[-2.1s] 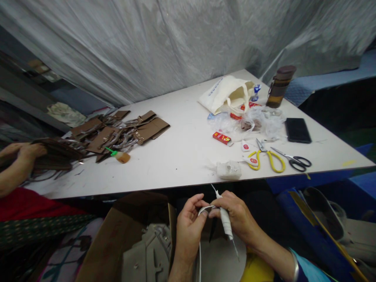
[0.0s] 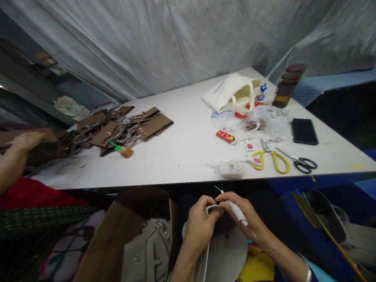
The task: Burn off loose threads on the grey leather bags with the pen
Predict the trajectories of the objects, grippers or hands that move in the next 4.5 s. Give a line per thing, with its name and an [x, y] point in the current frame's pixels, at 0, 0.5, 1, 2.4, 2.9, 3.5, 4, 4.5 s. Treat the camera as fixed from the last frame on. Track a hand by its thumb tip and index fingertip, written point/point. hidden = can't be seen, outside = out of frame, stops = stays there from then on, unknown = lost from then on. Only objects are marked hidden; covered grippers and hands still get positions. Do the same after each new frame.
white thread-burning pen: [237, 211] [236, 215] [237, 211] [244, 175] [250, 180] [246, 178] [237, 177] [238, 177]
grey leather bag: [222, 246] [222, 246] [223, 242] [223, 220] [223, 221] [224, 223] stops
left hand: [218, 212]/[217, 210] [217, 212]/[215, 207] [220, 208]/[218, 209] [220, 198]/[220, 199] [221, 199]/[220, 201] [222, 199]/[222, 201] stops
right hand: [219, 203]/[216, 205] [221, 210]/[218, 210] [222, 205]/[219, 207] [231, 170]/[230, 171] [234, 183]/[231, 193] [232, 181]/[233, 193] [226, 181]/[227, 192] [227, 180]/[228, 194]

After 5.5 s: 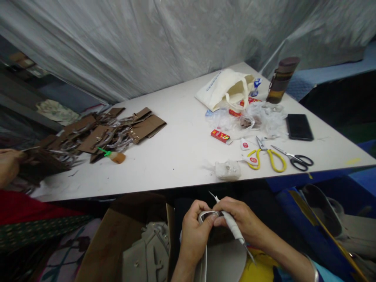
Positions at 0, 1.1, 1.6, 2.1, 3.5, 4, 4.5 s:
white thread-burning pen: [232, 226] [224, 213] [227, 216] [230, 216] [233, 217] [235, 215] [263, 228]
grey leather bag: [221, 252] [214, 255] [202, 257] [201, 250] [197, 245] [189, 242] outside
right hand: [213, 222]/[213, 218] [215, 207]/[217, 210] [215, 211]/[216, 214] [216, 211]/[220, 215] [219, 214]/[220, 216] [220, 210]/[216, 203] [235, 214]/[231, 215]

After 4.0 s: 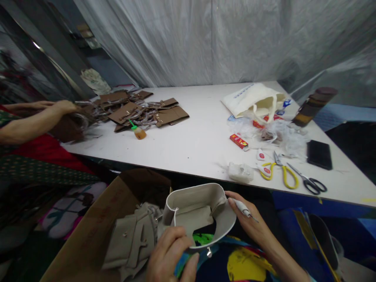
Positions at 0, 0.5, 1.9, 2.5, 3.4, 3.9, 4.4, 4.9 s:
white thread-burning pen: [242, 208] [269, 222] [237, 216] [237, 205] [264, 182] [253, 182] [266, 179] [261, 181]
grey leather bag: [199, 215] [101, 247] [211, 234] [212, 226] [225, 209] [224, 208] [226, 212] [228, 217]
left hand: [185, 248]/[191, 246] outside/[34, 252] [196, 191]/[197, 204] [222, 202]/[221, 196] [229, 189]/[229, 189] [228, 189]/[227, 189] [232, 193]/[230, 192] [233, 196]/[233, 196]
right hand: [229, 199]/[224, 195] [247, 203]/[239, 207] [222, 209]/[222, 209] [222, 194]/[222, 199] [249, 172]/[246, 173] [240, 173]/[238, 174] [250, 175]/[244, 184] [247, 179]/[244, 192]

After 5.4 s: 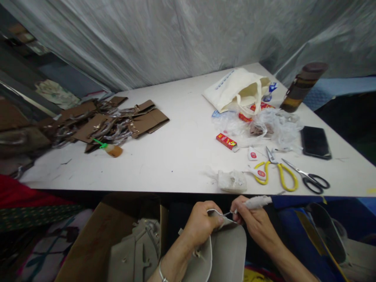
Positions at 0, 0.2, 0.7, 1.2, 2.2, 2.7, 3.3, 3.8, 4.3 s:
white thread-burning pen: [256, 203] [269, 210] [252, 202] [243, 201] [245, 205] [241, 216] [246, 238] [225, 241] [227, 254]
grey leather bag: [222, 251] [218, 250] [212, 247] [209, 249] [210, 256] [211, 257] [211, 260] [215, 280] outside
left hand: [223, 222]/[223, 220] [218, 218]/[217, 217] [212, 214]/[211, 213] [211, 215]/[209, 214] [213, 216]/[211, 216] [211, 215]/[209, 215] [210, 218]/[208, 220] [207, 229]/[209, 230] [212, 241]/[208, 224]
right hand: [236, 202]/[233, 216] [243, 201]/[237, 206] [234, 191]/[231, 190] [229, 192]/[228, 190] [225, 206]/[224, 218] [218, 216]/[218, 221] [225, 217]/[216, 209] [211, 238]/[210, 232] [211, 248]/[215, 243]

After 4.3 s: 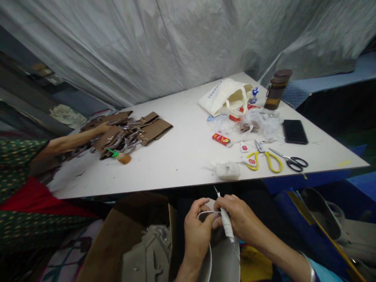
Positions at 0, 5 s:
white thread-burning pen: [226, 222] [151, 229]
right hand: [213, 219]/[216, 216] [150, 241]/[135, 225]

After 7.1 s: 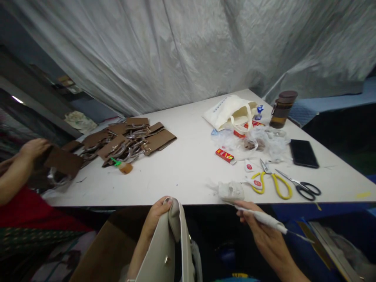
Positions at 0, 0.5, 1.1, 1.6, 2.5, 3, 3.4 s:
white thread-burning pen: [266, 219] [250, 205] [236, 205] [255, 198] [250, 200] [263, 212] [251, 210]
grey leather bag: [170, 247] [225, 240] [223, 241] [229, 248] [234, 252] [231, 250] [224, 249]
left hand: [178, 202]/[176, 205] [226, 217]/[224, 220] [221, 216]/[221, 217] [230, 222]/[228, 224] [234, 227]/[232, 229] [229, 225]/[226, 228] [220, 219]/[218, 224]
right hand: [242, 212]/[235, 204] [234, 198]/[232, 196] [226, 195]/[225, 195] [239, 199]/[237, 210] [236, 203]/[240, 219] [244, 207]/[239, 217] [234, 199]/[231, 199]

